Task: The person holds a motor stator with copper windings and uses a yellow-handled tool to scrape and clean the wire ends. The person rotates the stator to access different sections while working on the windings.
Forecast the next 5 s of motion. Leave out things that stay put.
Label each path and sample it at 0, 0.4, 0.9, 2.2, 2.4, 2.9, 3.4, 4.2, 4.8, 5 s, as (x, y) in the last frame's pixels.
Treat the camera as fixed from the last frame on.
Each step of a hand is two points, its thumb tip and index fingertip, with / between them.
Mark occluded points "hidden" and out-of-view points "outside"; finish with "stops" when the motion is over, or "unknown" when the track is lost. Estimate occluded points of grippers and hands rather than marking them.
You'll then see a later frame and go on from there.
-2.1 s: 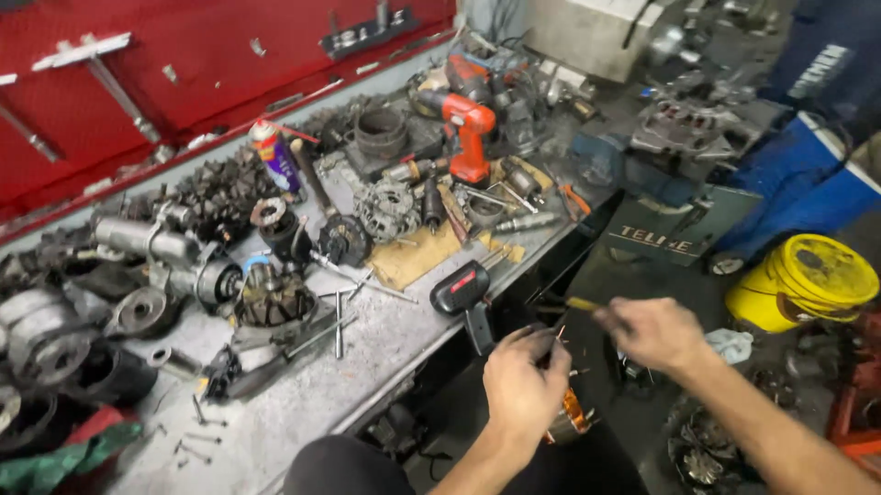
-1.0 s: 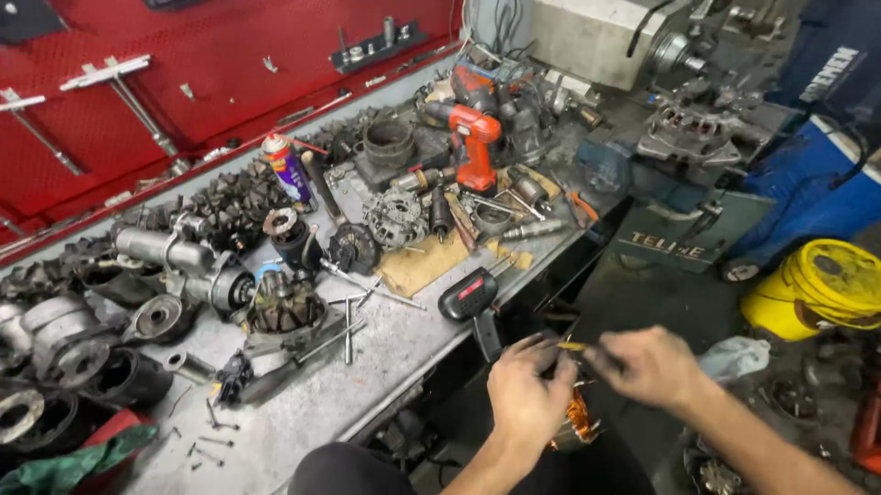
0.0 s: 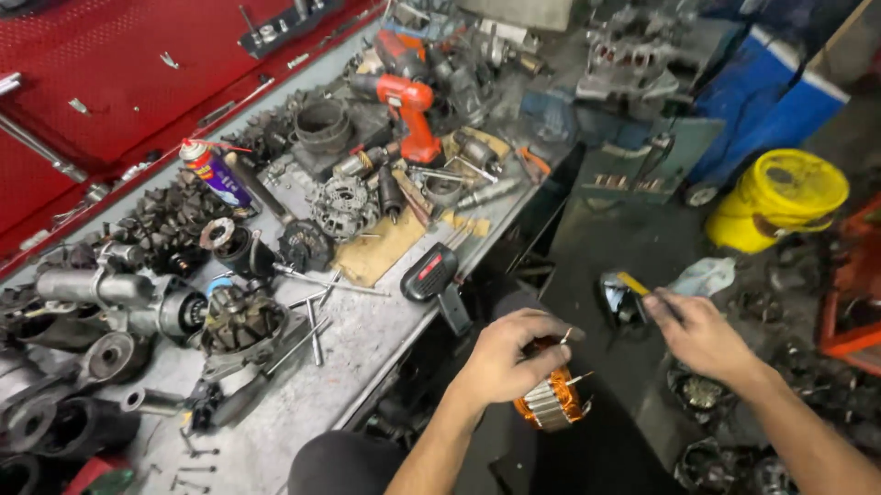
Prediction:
motor stator with copper windings: (549, 392) (570, 399) hidden (590, 417) (576, 404) (570, 400) (567, 399) (541, 380) (538, 378) (521, 371)
yellow-handled scraping blade: (636, 286) (675, 327) (641, 370) (623, 364) (610, 359) (601, 344) (586, 353) (558, 334) (551, 297) (537, 299)
left hand: (559, 358)/(568, 338) (575, 353)/(579, 330) (629, 383)/(614, 378) (594, 384)/(590, 380) (579, 366)/(575, 367) (580, 364)/(584, 342) (572, 363)/(576, 353) (530, 348)/(525, 348) (522, 336)/(523, 320) (504, 323)/(506, 311)
right hand: (653, 304)/(651, 303) (689, 352)/(682, 346) (658, 386)/(671, 376) (641, 372)/(634, 349) (636, 373)/(633, 353) (624, 357)/(625, 347) (611, 363)/(614, 349) (571, 330)/(597, 326) (572, 308)/(565, 297) (559, 311)/(551, 298)

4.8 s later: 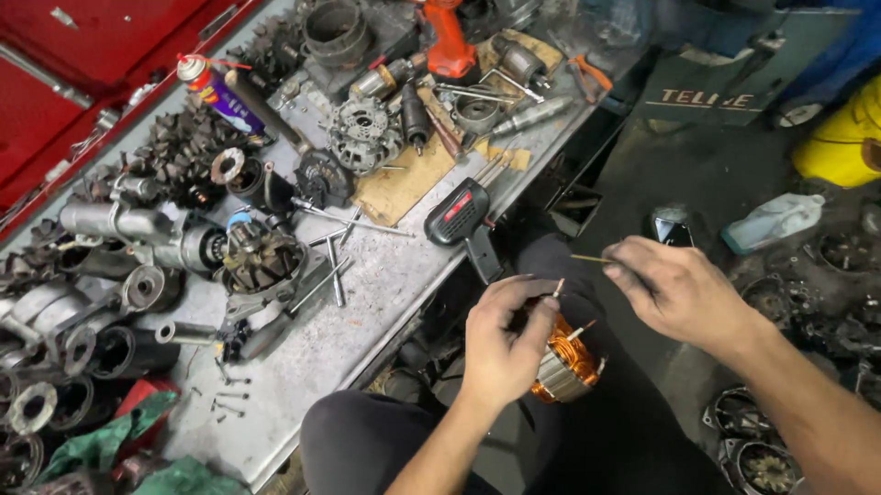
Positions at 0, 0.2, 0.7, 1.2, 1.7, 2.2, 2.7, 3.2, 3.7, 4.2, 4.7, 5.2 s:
motor stator with copper windings: (563, 359) (545, 345) (525, 336) (525, 335) (552, 366) (558, 369) (528, 334) (560, 367) (559, 378) (517, 316) (517, 317) (525, 314)
yellow-handled scraping blade: (592, 258) (575, 260) (544, 245) (531, 266) (565, 275) (575, 273) (575, 273) (577, 272) (573, 275) (595, 289) (606, 288) (614, 289)
left hand: (550, 309)/(553, 290) (531, 290)/(534, 275) (489, 278)/(489, 267) (499, 286)/(498, 271) (537, 302)/(537, 292) (549, 300)/(544, 292) (555, 302)/(545, 289) (554, 301)/(549, 286) (555, 313)/(548, 295) (583, 322)/(575, 306) (590, 320)/(577, 302) (591, 321)/(578, 298)
right hand: (616, 274)/(609, 260) (599, 276)/(591, 260) (573, 264)/(565, 253) (555, 261)/(585, 262) (585, 269)/(617, 263) (595, 280)/(634, 280) (602, 286)/(644, 291) (597, 280)/(628, 283) (596, 283)/(618, 288) (623, 305)/(641, 307) (627, 308)/(658, 325) (633, 313)/(647, 318)

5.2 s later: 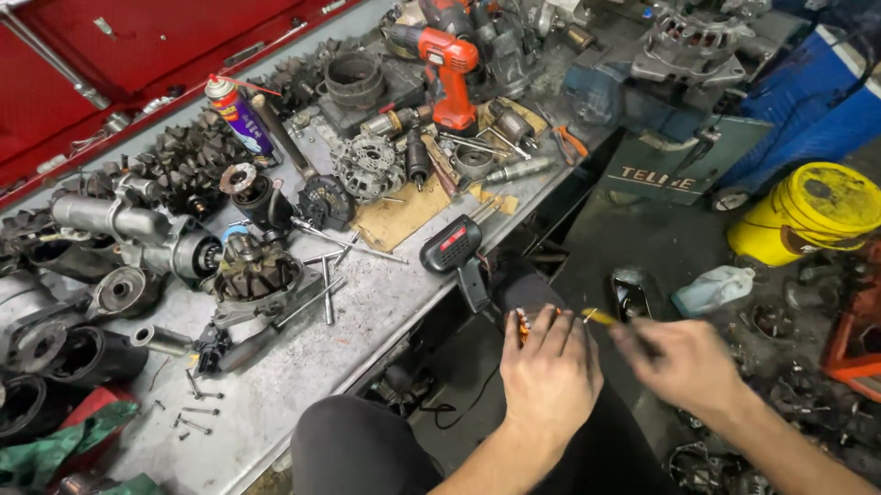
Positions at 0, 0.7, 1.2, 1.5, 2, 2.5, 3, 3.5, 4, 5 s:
motor stator with copper windings: (529, 330) (562, 382) (519, 331) (523, 335) (524, 335) (527, 334) (526, 332) (527, 335) (523, 338) (495, 363)
yellow-handled scraping blade: (602, 318) (602, 287) (599, 306) (587, 325) (600, 316) (599, 322) (599, 320) (590, 322) (605, 290) (591, 338)
left hand: (589, 337)/(578, 316) (564, 333)/(562, 320) (577, 336)/(568, 318) (580, 338)/(571, 323) (584, 343)/(574, 326) (588, 347)/(577, 331) (593, 342)/(584, 324) (586, 347)/(575, 327) (583, 356)/(571, 331) (475, 329)/(478, 296)
right hand: (619, 340)/(631, 346) (622, 305)/(644, 319) (625, 333)/(652, 346) (611, 343)/(643, 358) (625, 339)/(646, 353) (623, 345)/(639, 356) (621, 339)/(637, 350) (610, 335)/(633, 348) (630, 317)/(650, 327) (588, 362)/(588, 379)

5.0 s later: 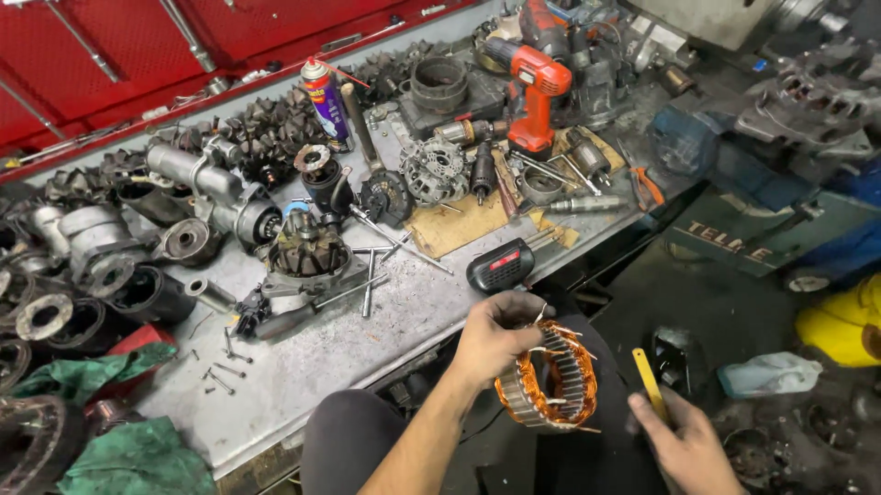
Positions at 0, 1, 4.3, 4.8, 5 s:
motor stator with copper windings: (546, 378) (503, 330) (592, 399) (604, 416) (610, 414)
yellow-handled scraping blade: (647, 381) (661, 308) (715, 393) (669, 391) (674, 389)
left hand: (533, 339)/(543, 308) (462, 302)/(448, 252) (583, 350)/(598, 342) (597, 369)/(613, 337) (611, 366)/(613, 349)
right hand: (639, 404)/(634, 422) (638, 326)/(614, 321) (677, 415)/(679, 400) (649, 416)/(645, 406) (653, 419)/(654, 411)

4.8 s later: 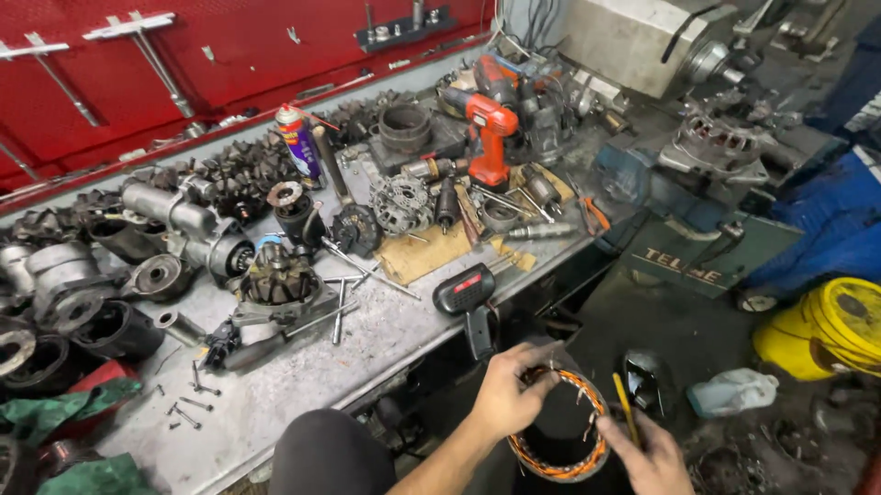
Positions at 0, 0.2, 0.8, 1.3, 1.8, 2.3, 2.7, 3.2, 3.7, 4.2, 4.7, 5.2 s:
motor stator with copper windings: (557, 425) (568, 426) (579, 438) (570, 437) (567, 434) (568, 436) (566, 438) (577, 436) (603, 450) (602, 446) (587, 434) (579, 431)
yellow-handled scraping blade: (624, 403) (628, 400) (598, 380) (597, 365) (590, 363) (591, 376) (592, 354) (601, 366) (616, 385) (616, 373) (616, 357) (635, 379)
left hand: (549, 380)/(561, 349) (560, 376)/(561, 359) (580, 387)/(585, 379) (574, 383)/(575, 377) (570, 382)/(576, 375) (570, 385)/(577, 379) (570, 386)/(576, 379) (576, 385)/(578, 380) (600, 395)/(593, 399) (598, 392)/(593, 395) (586, 386)/(586, 379) (575, 387)/(584, 361)
right hand: (607, 427)/(604, 420) (610, 430)/(612, 423) (619, 395)/(627, 386) (614, 376)/(628, 369) (611, 371)/(628, 364) (600, 379)/(619, 370) (612, 359)/(639, 369) (614, 367)/(648, 371) (637, 394)/(666, 396) (645, 386)/(673, 391) (639, 370)/(662, 377) (637, 404)/(651, 382)

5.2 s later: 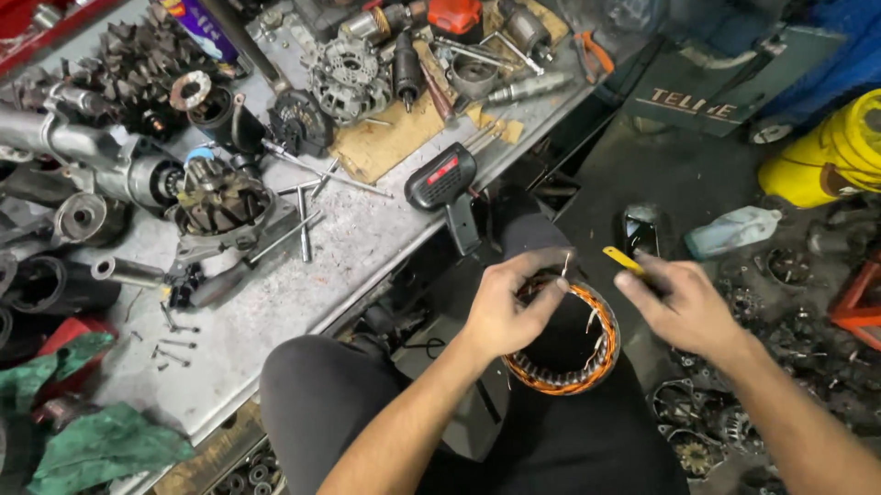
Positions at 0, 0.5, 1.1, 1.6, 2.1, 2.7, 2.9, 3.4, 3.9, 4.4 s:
motor stator with copper windings: (562, 336) (559, 324) (566, 326) (571, 326) (569, 333) (562, 341) (566, 345) (572, 344) (576, 339) (580, 343)
yellow-handled scraping blade: (624, 260) (629, 264) (665, 336) (656, 323) (591, 246) (619, 202) (610, 225) (624, 212) (624, 218) (615, 230)
left hand: (556, 289)/(566, 258) (555, 267)/(550, 249) (555, 263)/(559, 255) (568, 263)/(576, 256) (574, 270)/(585, 258) (572, 280)/(580, 271) (576, 282)/(583, 274) (580, 280)/(581, 271) (582, 276)/(586, 266) (581, 282)/(586, 276)
right hand: (626, 287)/(642, 260) (613, 289)/(604, 280) (621, 378)/(619, 299) (637, 368)/(656, 310) (642, 267)/(609, 230) (656, 214)/(694, 211) (644, 229)/(692, 230) (656, 219)/(706, 219) (663, 240)/(703, 237) (641, 229)/(695, 232)

